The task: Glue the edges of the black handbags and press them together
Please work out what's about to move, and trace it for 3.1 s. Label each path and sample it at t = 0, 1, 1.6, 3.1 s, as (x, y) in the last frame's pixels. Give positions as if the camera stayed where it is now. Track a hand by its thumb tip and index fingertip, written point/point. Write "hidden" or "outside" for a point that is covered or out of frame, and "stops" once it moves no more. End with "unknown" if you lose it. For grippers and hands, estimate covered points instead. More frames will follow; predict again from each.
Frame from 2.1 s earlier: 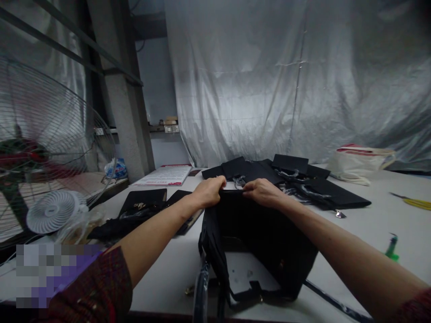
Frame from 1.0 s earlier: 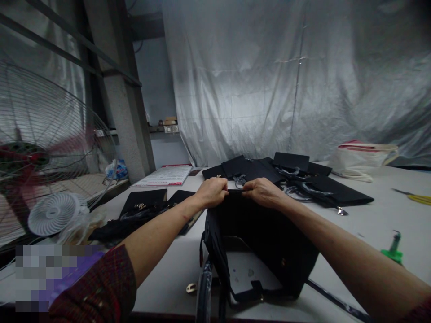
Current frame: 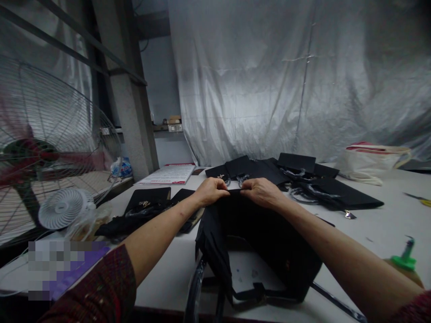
black handbag with gold clasp: (255, 244) (257, 246) (260, 245) (281, 240)
left hand: (229, 195)/(228, 193) (232, 196)/(232, 195) (234, 192)/(233, 195) (225, 231)/(223, 220)
right hand: (243, 191)/(242, 195) (238, 193)/(234, 194) (238, 190)/(234, 192) (322, 248)/(317, 238)

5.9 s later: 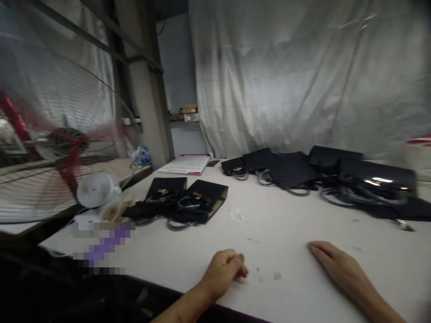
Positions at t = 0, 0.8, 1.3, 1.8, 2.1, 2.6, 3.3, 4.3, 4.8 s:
black handbag with gold clasp: (201, 201) (201, 199) (209, 192) (235, 194) (249, 247) (271, 252) (273, 245) (296, 281) (292, 276)
left hand: (239, 254)/(242, 272) (198, 209)/(197, 207) (194, 172)/(193, 178) (203, 171)/(197, 179) (217, 212)/(212, 218) (227, 221)/(218, 226) (232, 211)/(235, 198) (230, 234)/(240, 218) (232, 229)/(238, 216)

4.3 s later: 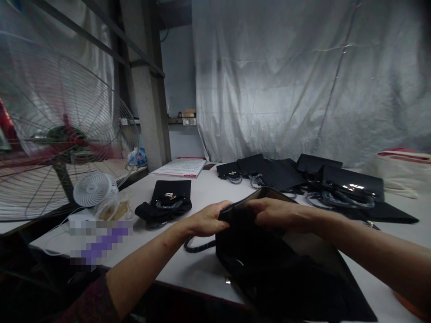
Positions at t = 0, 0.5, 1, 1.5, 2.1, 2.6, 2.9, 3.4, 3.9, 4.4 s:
left hand: (229, 228)/(239, 215) (231, 223)/(236, 213) (231, 224)/(240, 213) (236, 212)/(240, 211) (236, 209)/(239, 207) (233, 205)/(235, 208) (233, 206)/(235, 210) (233, 207)/(236, 211) (247, 208)/(244, 200) (252, 203)/(255, 203)
right hand: (260, 227)/(242, 222) (248, 230)/(241, 233) (255, 202)/(257, 207) (254, 201)/(254, 207) (254, 201)/(257, 209) (260, 201)/(260, 206) (261, 197)/(260, 195) (260, 195)/(252, 191) (261, 196)/(257, 199) (276, 200)/(273, 201)

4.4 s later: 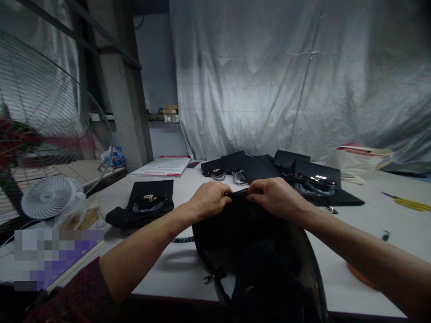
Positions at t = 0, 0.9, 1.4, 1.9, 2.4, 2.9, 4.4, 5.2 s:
black handbag with gold clasp: (257, 251) (257, 252) (255, 250) (263, 252) (262, 252) (258, 251) (236, 240) (236, 239)
left hand: (230, 200)/(233, 200) (232, 202)/(236, 203) (237, 192)/(237, 195) (240, 195)/(245, 193) (242, 195)/(248, 196) (250, 190)/(250, 192) (224, 194)/(221, 195) (226, 189)/(221, 191)
right hand: (252, 196)/(250, 196) (250, 191)/(246, 192) (255, 194)/(252, 195) (256, 189)/(255, 193) (256, 188)/(257, 193) (254, 186)/(254, 187) (273, 219)/(268, 219) (265, 206)/(264, 209)

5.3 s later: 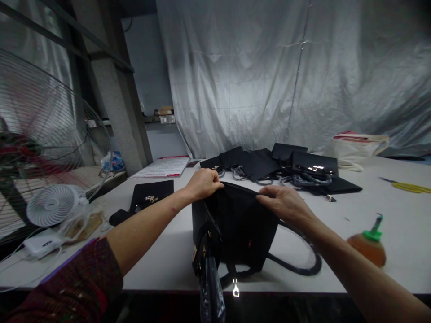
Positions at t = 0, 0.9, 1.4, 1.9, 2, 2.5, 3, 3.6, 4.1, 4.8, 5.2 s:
left hand: (223, 185)/(218, 187) (224, 186)/(218, 187) (209, 187)/(210, 186) (207, 187)/(208, 186) (206, 187)/(208, 186) (203, 187)/(207, 185) (211, 186)/(216, 183) (216, 185)/(220, 182) (221, 184)/(220, 185) (221, 184)/(221, 186) (218, 183)/(218, 185)
right hand: (259, 197)/(259, 202) (241, 189)/(240, 190) (240, 188)/(238, 189) (234, 186)/(231, 187) (234, 186)/(232, 187) (244, 173)/(243, 173) (237, 176)/(242, 188) (239, 178)/(248, 190) (241, 181)/(243, 188) (243, 187)/(241, 191) (230, 185)/(230, 188)

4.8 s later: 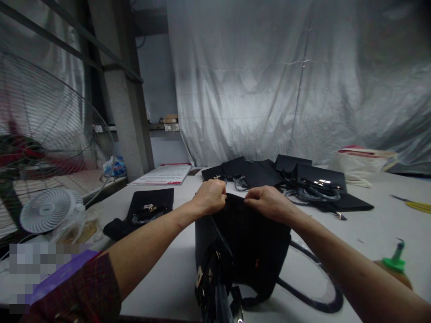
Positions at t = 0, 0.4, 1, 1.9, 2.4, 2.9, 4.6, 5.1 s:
black handbag with gold clasp: (241, 246) (237, 245) (237, 246) (238, 252) (236, 252) (234, 251) (252, 220) (253, 233)
left hand: (224, 195)/(224, 198) (221, 195)/(221, 197) (219, 195)/(220, 195) (211, 200)/(213, 201) (207, 208)/(210, 199) (206, 205)/(204, 203) (195, 227)/(209, 224) (223, 295)/(218, 254)
right hand: (247, 201)/(245, 205) (234, 197)/(233, 201) (228, 196)/(226, 198) (229, 199)/(225, 198) (223, 201)/(216, 198) (221, 198)/(220, 202) unknown

